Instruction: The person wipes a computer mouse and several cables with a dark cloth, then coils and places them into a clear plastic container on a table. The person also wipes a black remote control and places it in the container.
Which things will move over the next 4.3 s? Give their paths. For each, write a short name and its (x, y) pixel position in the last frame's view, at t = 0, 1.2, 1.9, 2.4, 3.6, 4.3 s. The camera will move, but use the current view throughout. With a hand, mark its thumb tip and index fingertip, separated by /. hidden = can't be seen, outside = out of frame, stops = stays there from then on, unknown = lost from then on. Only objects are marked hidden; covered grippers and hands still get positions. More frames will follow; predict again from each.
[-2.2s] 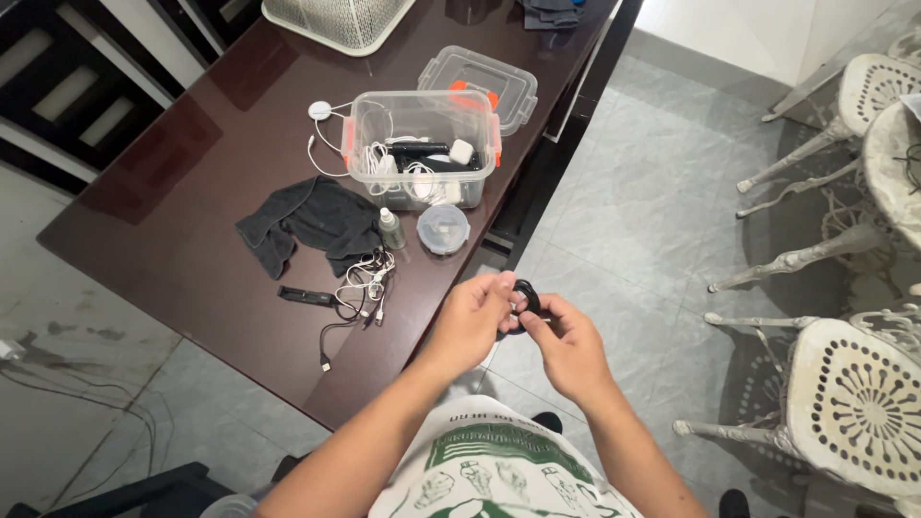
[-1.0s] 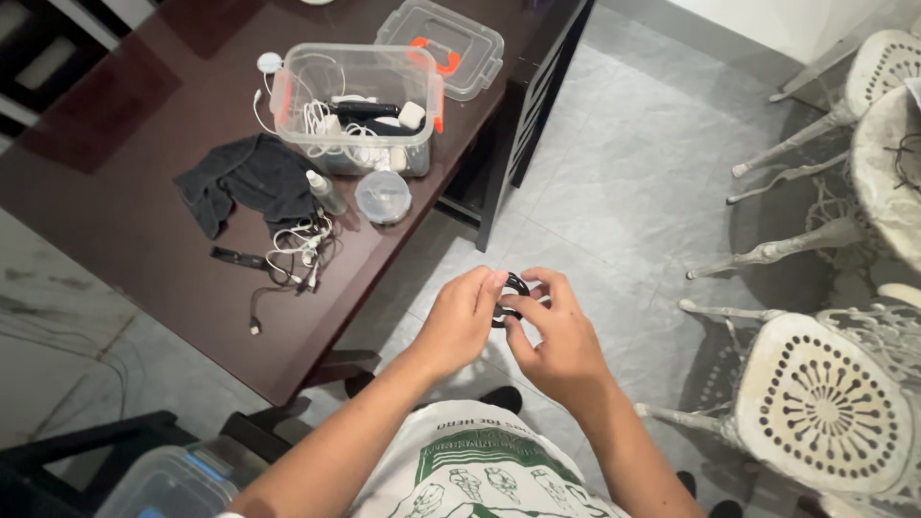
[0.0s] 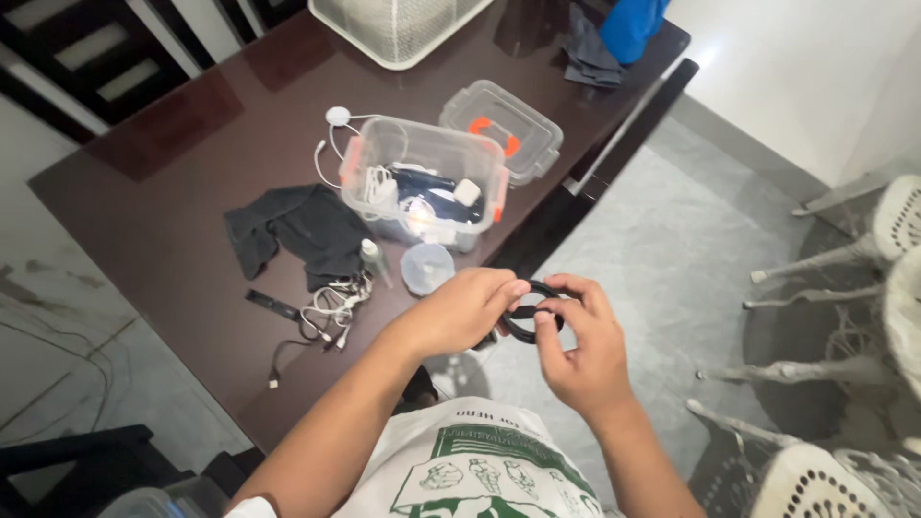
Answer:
black wired computer mouse: (527, 312) (513, 279) (451, 345) (337, 365) (261, 360) (243, 324)
left hand: (522, 287)/(503, 312) (512, 248)/(496, 277) (434, 282)/(444, 316) (203, 318)/(208, 347) (223, 351)/(256, 343) (220, 330)/(250, 321)
right hand: (541, 317)/(540, 308) (563, 253)/(553, 259) (491, 354)/(464, 319) (344, 367)/(331, 340) (250, 393)/(221, 330) (308, 259)/(326, 220)

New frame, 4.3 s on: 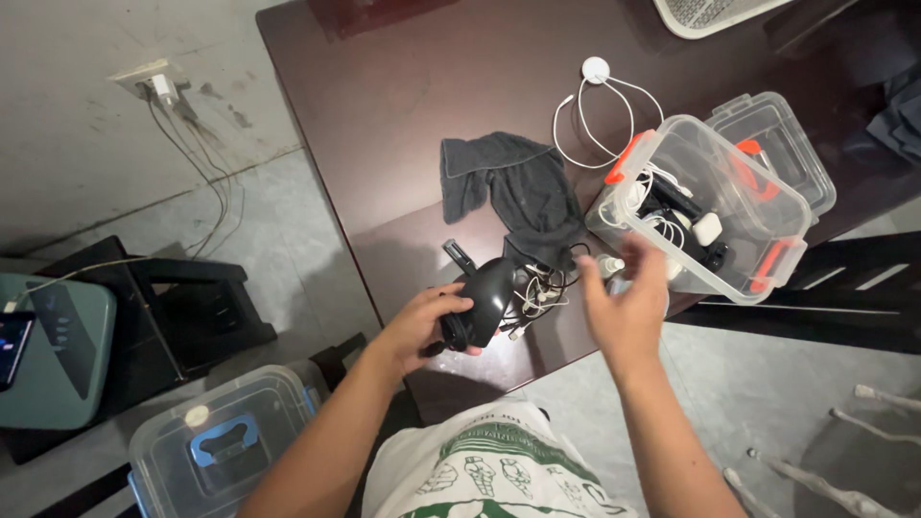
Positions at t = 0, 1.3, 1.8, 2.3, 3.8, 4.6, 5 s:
black wired computer mouse: (485, 301) (612, 388) (656, 427) (643, 420) (496, 312) (481, 291) (498, 293)
dark grey cloth: (518, 187) (518, 187) (518, 187) (518, 187) (518, 187) (564, 228) (581, 248)
small clear spray bottle: (607, 268) (647, 457) (679, 515) (670, 509) (597, 316) stops
left hand: (469, 301)/(485, 295) (604, 392)/(612, 385) (649, 429)/(655, 417) (635, 418)/(642, 414) (486, 312)/(502, 307) (482, 283)/(479, 262) (494, 294)/(502, 286)
right hand: (577, 266)/(620, 237) (666, 394)/(633, 436) (706, 457)/(671, 501) (697, 453)/(662, 500) (612, 295)/(626, 294) (607, 226)/(600, 217) (628, 228)/(617, 213)

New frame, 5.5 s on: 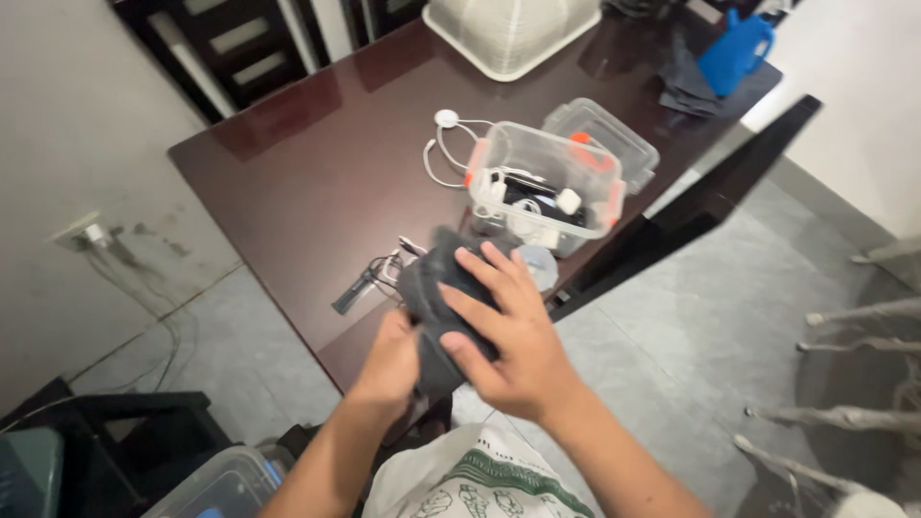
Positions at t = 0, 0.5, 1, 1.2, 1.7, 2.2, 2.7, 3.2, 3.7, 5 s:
black wired computer mouse: (467, 334) (608, 404) (649, 426) (653, 422) (644, 412) (639, 405) (652, 422) (719, 384) hidden (625, 354)
dark grey cloth: (446, 295) (651, 358) (679, 377) (680, 383) (669, 371) (678, 386) (690, 392) (708, 400) (729, 384) (642, 398)
left hand: (442, 320)/(458, 309) (636, 416)/(645, 410) (666, 423)/(668, 422) (669, 439)/(663, 428) (650, 424)/(661, 390) (654, 433)/(655, 403) (667, 427)/(689, 381) (687, 432)/(695, 396) (709, 448)/(697, 355) (609, 387)/(616, 339)
right hand: (456, 343)/(453, 294) (701, 346)/(697, 324) (712, 377)/(719, 361) (703, 376)/(706, 366) (678, 372)/(687, 365) (682, 391)/(701, 372) (699, 406)/(685, 382) (712, 407)/(712, 386) (725, 380)/(726, 369) (638, 415)/(632, 402)

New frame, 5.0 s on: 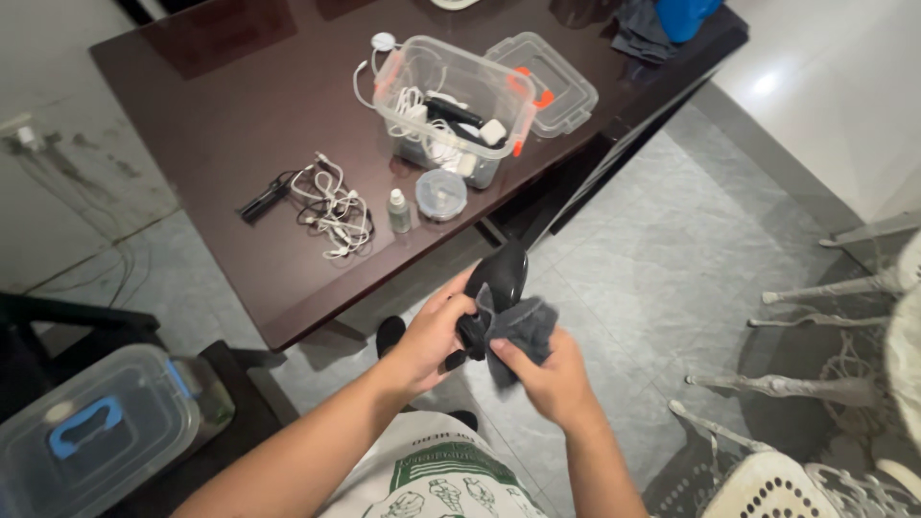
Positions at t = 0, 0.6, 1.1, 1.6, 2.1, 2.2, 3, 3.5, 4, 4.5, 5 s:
black wired computer mouse: (498, 279) (433, 322) (211, 249) (254, 213) (391, 151) (408, 137) (472, 166) (471, 138) (464, 140) (461, 140) (476, 121)
dark grey cloth: (521, 331) (459, 269) (291, 257) (264, 268) stops
left hand: (473, 308)/(494, 265) (400, 335)/(429, 298) (185, 270)/(218, 251) (242, 226)/(255, 200) (371, 146)/(390, 123) (391, 132)/(412, 111) (465, 157)/(471, 151) (453, 133)/(447, 110) (430, 142)/(439, 127) (425, 137)/(430, 138) (336, 103)/(338, 96)
right hand: (503, 341)/(504, 331) (488, 267)/(437, 276) (318, 227)/(284, 230) (276, 188)/(312, 169) (429, 113)/(413, 120) (441, 110)/(437, 103) (504, 128)/(508, 127) (499, 122)/(505, 117) (472, 157)/(475, 140) (473, 152)/(475, 137) (408, 105)/(411, 97)

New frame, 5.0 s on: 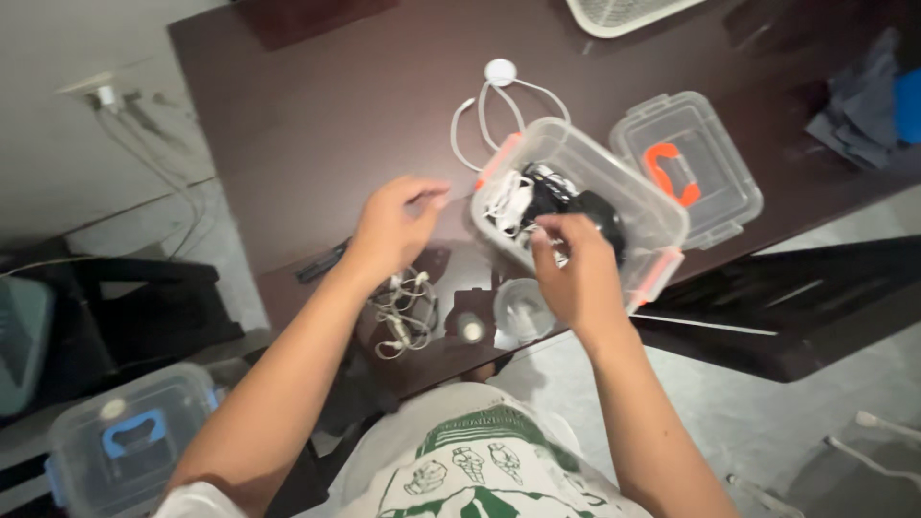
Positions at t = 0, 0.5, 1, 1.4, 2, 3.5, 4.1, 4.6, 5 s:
dark grey cloth: (318, 387) (318, 387) (318, 387) (318, 387) (318, 387) outside outside outside outside
slim black remote-like device with cord: (322, 263) (315, 264) (286, 251) (254, 238) (158, 183) (395, 429) outside outside outside
tangled white and black cables: (404, 308) (377, 284) (408, 291) (405, 277) (427, 268) (417, 310) stops
left hand: (439, 202)/(444, 187) (310, 292)/(288, 264) (287, 259)/(274, 240) (238, 227)/(237, 210) (92, 165)/(133, 175) (420, 465)/(414, 456) outside outside (473, 500)/outside
right hand: (535, 235)/(541, 220) (377, 323)/(385, 309) (372, 329)/(386, 310) (395, 299)/(440, 275) (425, 286)/(462, 267) outside/(487, 493) outside outside outside

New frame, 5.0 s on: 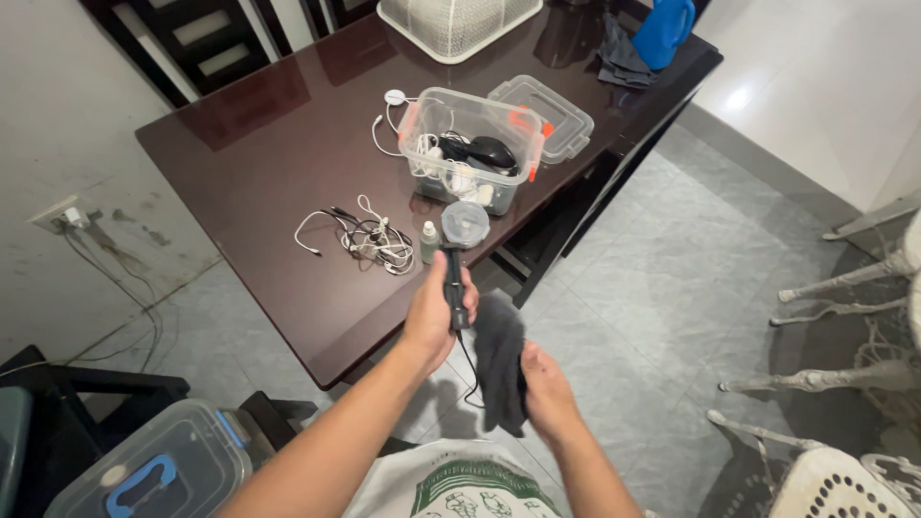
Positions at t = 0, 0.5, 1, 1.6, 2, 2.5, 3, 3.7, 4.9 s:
dark grey cloth: (499, 360) (474, 363) (461, 342) (467, 327) (494, 306) (491, 312) (496, 323) (489, 314) (499, 366)
slim black remote-like device with cord: (455, 288) (475, 280) (436, 288) (447, 305) (453, 294) (456, 306) (455, 297) (456, 279) (486, 300)
left hand: (434, 253)/(465, 281) (460, 274)/(490, 274) (422, 255)/(452, 279) (439, 270)/(456, 328) (460, 300)/(455, 295) (455, 323)/(453, 300) (451, 307)/(450, 273) (458, 330)/(470, 279) (502, 290)/(502, 289)
right hand: (533, 343)/(495, 349) (470, 313)/(459, 298) (468, 296)/(453, 292) (465, 297)/(461, 293) (492, 292)/(511, 249) (489, 280)/(491, 277) (514, 280)/(498, 270) (504, 281)/(480, 293) (503, 347)/(487, 333)

